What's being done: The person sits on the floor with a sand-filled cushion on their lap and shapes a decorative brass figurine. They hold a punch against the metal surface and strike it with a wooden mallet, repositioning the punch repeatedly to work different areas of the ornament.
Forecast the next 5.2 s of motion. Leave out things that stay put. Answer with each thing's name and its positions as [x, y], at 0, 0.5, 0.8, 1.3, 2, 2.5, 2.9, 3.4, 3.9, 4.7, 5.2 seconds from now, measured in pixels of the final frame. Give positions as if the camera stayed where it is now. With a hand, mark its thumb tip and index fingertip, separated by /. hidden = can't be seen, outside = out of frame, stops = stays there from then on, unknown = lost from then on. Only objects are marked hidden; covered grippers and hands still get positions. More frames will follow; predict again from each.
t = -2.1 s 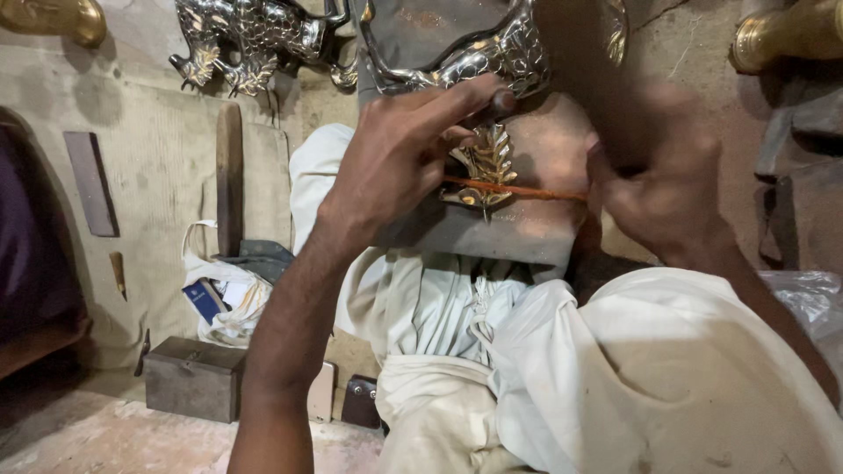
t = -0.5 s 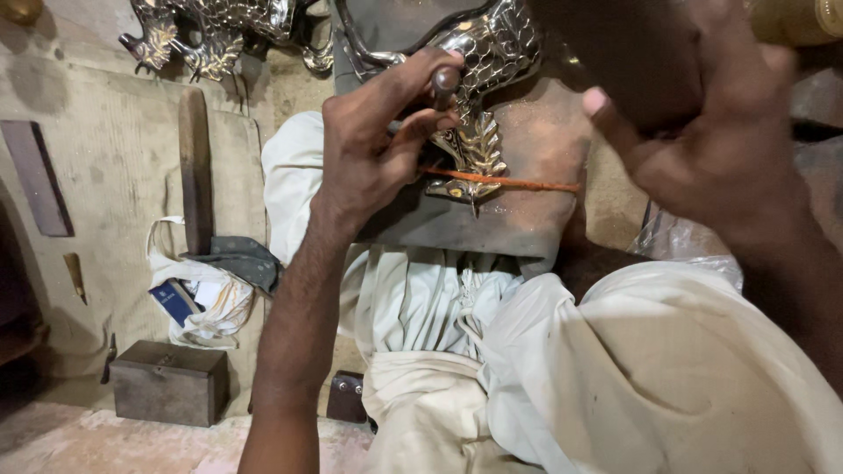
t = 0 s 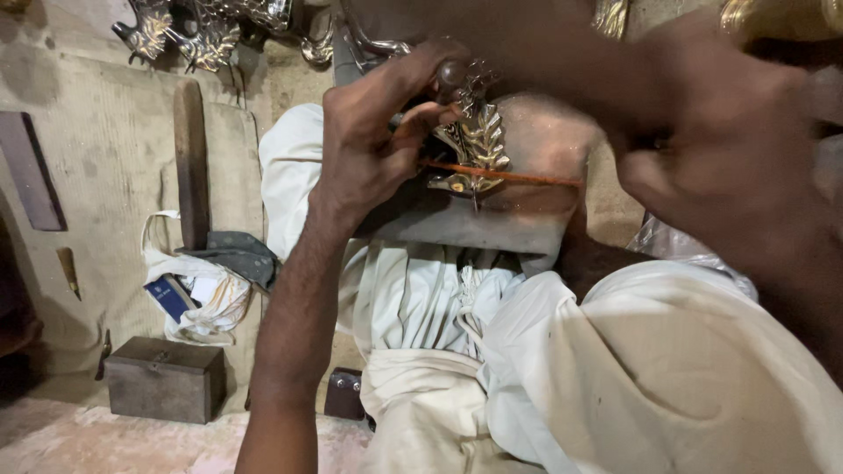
wooden mallet stick: [527, 53] [492, 60] [606, 70] [697, 96] [727, 111] [658, 112] [711, 142] [659, 117] [710, 138] [634, 175] [581, 14]
metal punch: [448, 83] [450, 84] [452, 85] [464, 112] [471, 120] [472, 121] [471, 122] [482, 121] [452, 129] [471, 162] [361, 120]
left hand: [419, 118]/[433, 65] [439, 110]/[447, 70] [431, 110]/[453, 60] [434, 114]/[495, 82] [427, 123]/[486, 116] [435, 126]/[485, 109] [444, 131]/[487, 110] [433, 118]/[499, 107] [431, 127]/[479, 122] [428, 147]/[465, 158] [389, 131]/[351, 102]
right hand: [625, 124]/[647, 67] [646, 134]/[650, 80] [619, 140]/[655, 83] [627, 161]/[675, 137] [679, 148]/[701, 145] [625, 150]/[670, 145] [633, 167]/[664, 164] [633, 157]/[672, 142] [637, 158]/[674, 139] [624, 156]/[654, 131] [573, 90]/[562, 52]

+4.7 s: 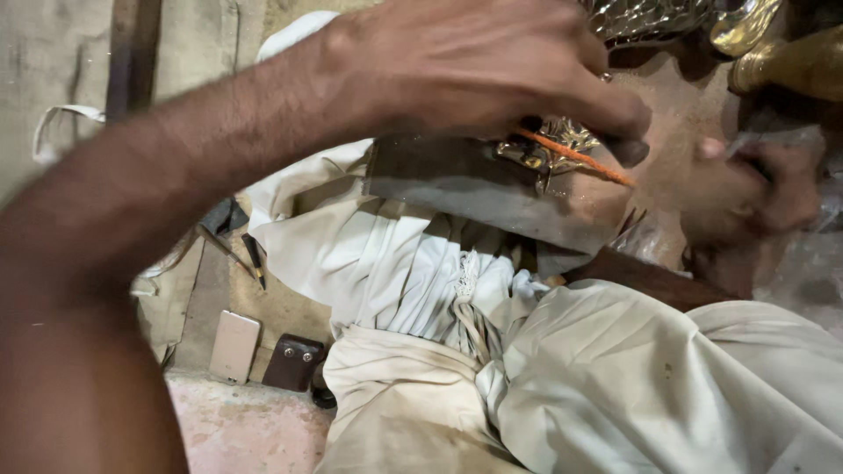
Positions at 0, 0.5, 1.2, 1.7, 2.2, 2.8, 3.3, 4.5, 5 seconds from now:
wooden mallet stick: [711, 191] outside outside outside outside outside outside outside outside
metal punch: [616, 140] [483, 48] [476, 50] [471, 51] [484, 46] [487, 42] [488, 39] [488, 37] [504, 43]
left hand: [561, 107]/[608, 132] [516, 73]/[475, 18] [523, 75]/[506, 42] [509, 61]/[470, 39] [523, 60]/[481, 36] [489, 84]/[449, 61] [524, 54]/[475, 19] [522, 47]/[485, 18] [519, 57]/[480, 14]
right hand: [705, 169]/[752, 150] [746, 83]/[788, 31] [797, 18]/outside outside outside outside outside outside unknown

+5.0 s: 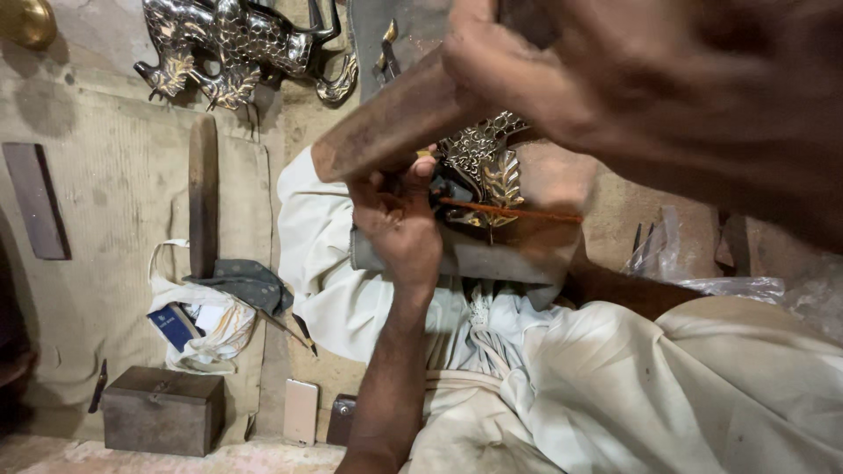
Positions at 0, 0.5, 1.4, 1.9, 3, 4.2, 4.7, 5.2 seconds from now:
wooden mallet stick: [381, 130] [406, 146] hidden hidden [412, 66] [385, 63] [451, 54] [384, 31]
metal punch: [411, 158] [402, 156] [386, 152] [374, 142] [400, 135] [398, 138] [402, 135] [375, 135]
left hand: [422, 164]/[390, 145] [422, 165]/[395, 152] [415, 156]/[381, 140] [397, 151]/[355, 129] [421, 142]/[378, 112] [426, 143]/[389, 119] [423, 143]/[375, 107] [409, 139]/[357, 114]

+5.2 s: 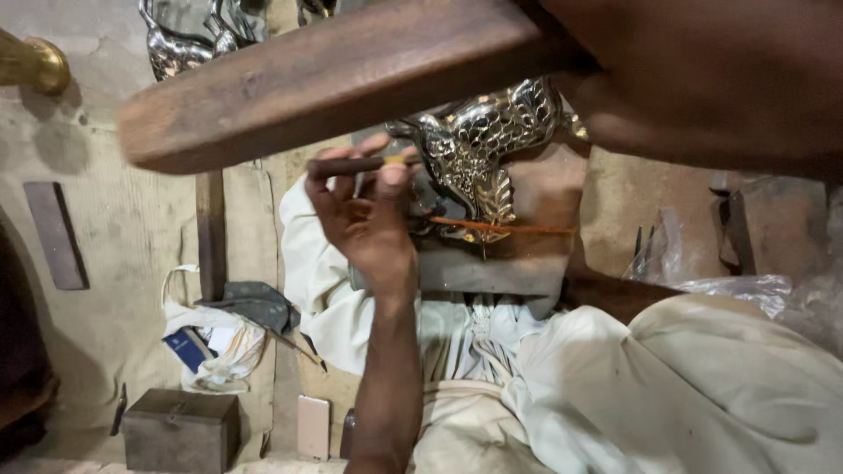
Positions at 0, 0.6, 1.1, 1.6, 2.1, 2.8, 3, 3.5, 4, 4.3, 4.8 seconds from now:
wooden mallet stick: [356, 79] [415, 173] [430, 144] [434, 139] [417, 149] [400, 149] [429, 135] [496, 95] [676, 1] [565, 108] [564, 87]
metal punch: [362, 165] hidden hidden hidden hidden hidden hidden [410, 158] [459, 130] [449, 139] [433, 152]
left hand: [394, 167]/[344, 146] [420, 192]/[407, 188] [425, 174]/[389, 166] [424, 173]/[378, 160] [417, 171]/[377, 162] [423, 167]/[383, 152] [425, 174]/[375, 152] [445, 146]/[433, 118] [427, 164]/[465, 108] [434, 157]/[463, 119] [431, 168]/[451, 125]
right hand: [524, 97]/[496, 23] [478, 79]/[471, 23] [544, 62]/[532, 1] [550, 14]/outside [587, 32]/outside [577, 42]/outside [617, 11]/outside [649, 119]/[634, 28] [674, 85]/outside [689, 121]/[673, 58] [677, 97]/[650, 6]

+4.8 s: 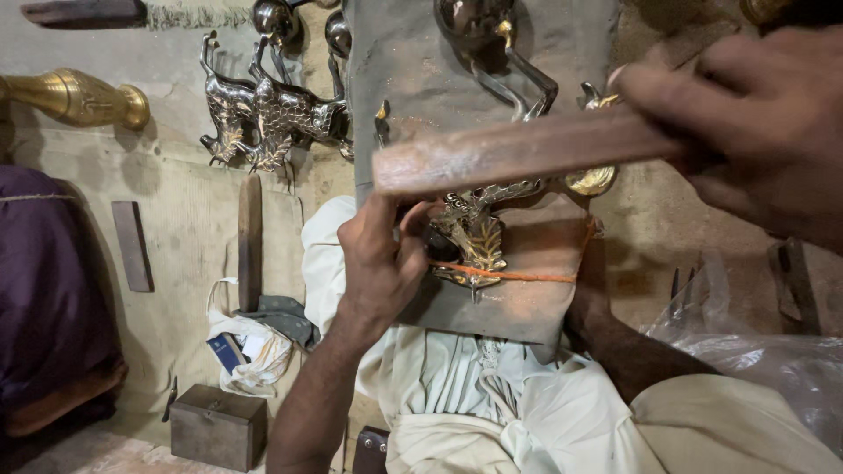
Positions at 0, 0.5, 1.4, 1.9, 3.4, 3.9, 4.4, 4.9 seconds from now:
wooden mallet stick: [533, 149] [532, 131] [529, 114] [530, 150] [496, 263] [496, 285] [508, 249] [515, 253]
metal punch: [406, 207] [414, 188] [418, 183] [422, 185] hidden hidden hidden hidden
left hand: [407, 220]/[420, 183] [419, 204]/[419, 183] [408, 209]/[415, 167] [404, 213]/[423, 176] [411, 235]/[405, 226] [415, 249]/[409, 246] [408, 224]/[408, 212] [400, 231]/[403, 223]
right hand: [657, 160]/[610, 75] [674, 182]/[638, 99] [650, 184]/[628, 94] [636, 203]/[633, 113] [628, 301]/[617, 249] [622, 331]/[637, 279] [650, 313]/[659, 269] [635, 311]/[636, 250]

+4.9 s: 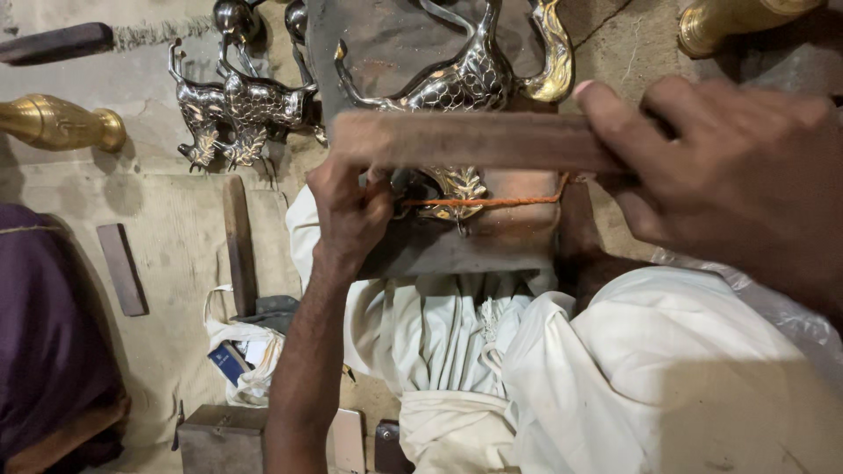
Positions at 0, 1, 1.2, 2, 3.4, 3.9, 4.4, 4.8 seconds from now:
wooden mallet stick: [485, 141] [492, 56] [485, 80] outside [794, 7] outside [641, 14] [688, 22]
metal punch: hidden [386, 119] [370, 110] [301, 75] [395, 94] [373, 102] [421, 89] [395, 96]
left hand: [376, 165]/[376, 150] [387, 145]/[382, 107] [381, 156]/[384, 123] [335, 95]/[301, 57] [372, 111]/[407, 61] [356, 118]/[379, 69] [389, 111]/[438, 58] [376, 110]/[407, 63]
right hand: [610, 176]/[595, 96] [581, 134]/[603, 26] [597, 107]/[572, 7] outside [675, 90]/[683, 73] [639, 44]/outside [616, 85]/[647, 37] [587, 75]/[641, 17]

